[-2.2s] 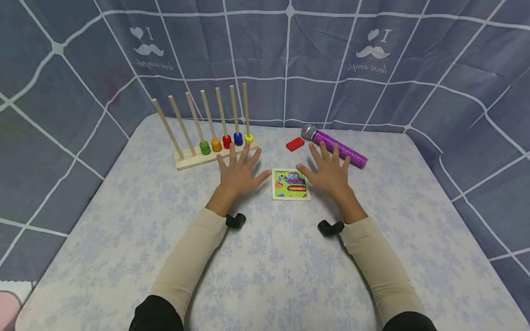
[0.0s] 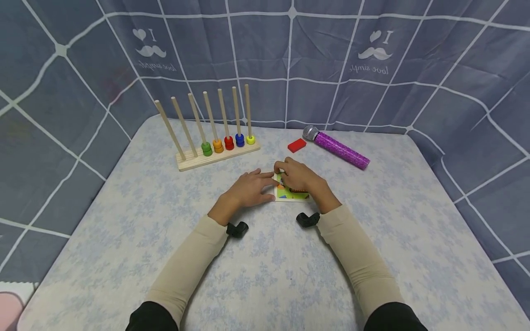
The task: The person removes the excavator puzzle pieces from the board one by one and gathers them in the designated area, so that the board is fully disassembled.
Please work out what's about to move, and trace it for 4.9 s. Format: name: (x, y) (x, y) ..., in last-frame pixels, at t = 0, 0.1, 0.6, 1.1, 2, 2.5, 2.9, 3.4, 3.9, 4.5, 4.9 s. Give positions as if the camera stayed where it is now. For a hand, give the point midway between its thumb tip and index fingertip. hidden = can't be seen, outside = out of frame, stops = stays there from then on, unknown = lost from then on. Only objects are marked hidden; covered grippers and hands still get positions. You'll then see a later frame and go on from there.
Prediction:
green corner puzzle piece with excavator arm: (279, 177) (280, 177) (279, 177) (279, 176) (279, 176) (283, 174) (284, 174) (289, 168) (326, 177) stops
right hand: (276, 175) (276, 175) (277, 173) (275, 173) (273, 173) (276, 173) (277, 177) (283, 170) (319, 179) (321, 180) (313, 176)

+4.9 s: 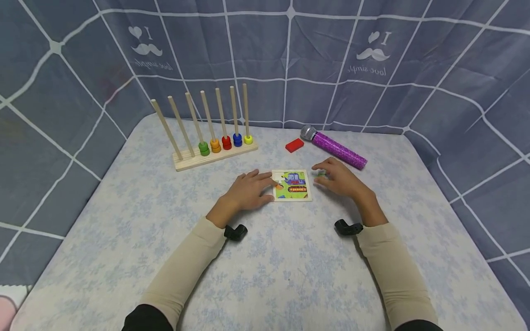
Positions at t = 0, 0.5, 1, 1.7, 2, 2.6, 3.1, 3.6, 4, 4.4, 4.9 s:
green puzzle piece with blue cab: (291, 177) (291, 177) (289, 176) (289, 176) (291, 174) (291, 174) (328, 169) (340, 180) stops
right hand: (311, 176) (280, 178) (281, 178) (284, 176) (288, 175) (289, 171) (328, 167) (344, 180) (342, 180) (343, 179) (328, 174)

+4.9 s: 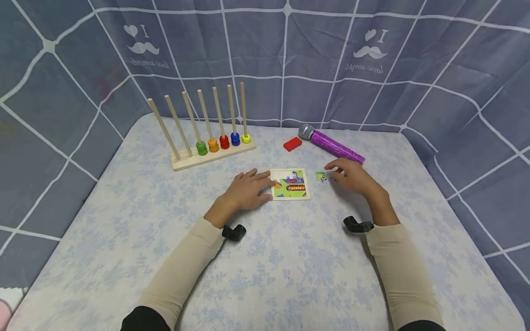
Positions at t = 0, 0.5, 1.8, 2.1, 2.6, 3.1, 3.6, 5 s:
green corner puzzle piece with blue edge: (300, 175) (299, 176) (298, 173) (298, 173) (314, 166) (358, 178) stops
right hand: (326, 172) (294, 178) (293, 174) (294, 175) (312, 167) (356, 178) (356, 180) (272, 184)

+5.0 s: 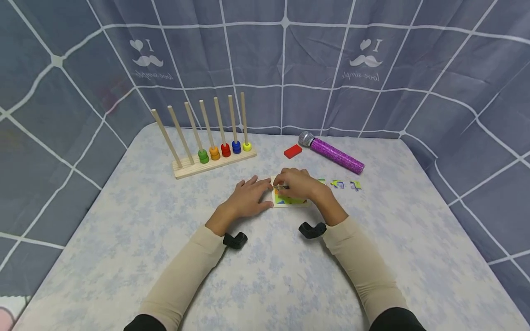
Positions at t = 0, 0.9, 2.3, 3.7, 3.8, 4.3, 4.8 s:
puzzle piece with orange bucket: (280, 188) (282, 188) (285, 182) (325, 196) stops
right hand: (273, 190) (276, 190) (282, 183) (327, 197) (327, 197) (327, 196) (323, 193)

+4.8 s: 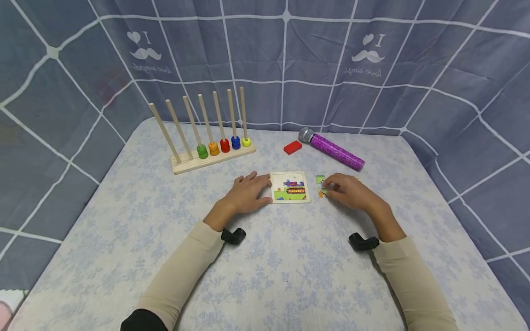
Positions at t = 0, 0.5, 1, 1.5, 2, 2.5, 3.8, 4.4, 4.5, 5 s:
purple and orange center puzzle piece: (290, 187) (290, 187) (289, 184) (290, 183) (292, 180) (327, 184) (340, 193) hidden hidden hidden
right hand: (322, 190) (286, 185) (286, 184) (287, 182) (290, 179) (328, 183) (340, 191) (302, 187) (296, 186) (294, 186)

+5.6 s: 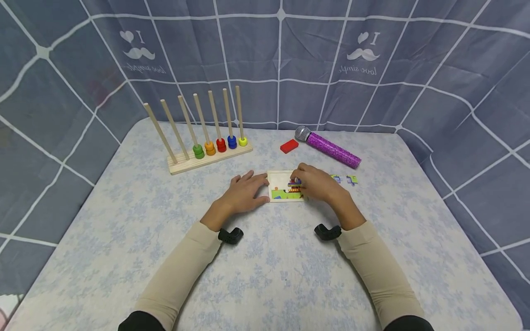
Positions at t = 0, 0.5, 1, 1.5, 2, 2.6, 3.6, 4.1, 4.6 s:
puzzle piece with excavator rear and track: (296, 184) (317, 173) (354, 190) (353, 192) (353, 192) (353, 192) (353, 192) (353, 192) hidden
green corner puzzle piece with blue patch: (277, 195) (277, 195) (277, 195) (277, 195) (277, 195) (276, 195) (275, 193) (275, 193) (300, 180)
right hand: (292, 186) (312, 177) (354, 192) (352, 194) (330, 185) (272, 195) (274, 191) (274, 190) (302, 181)

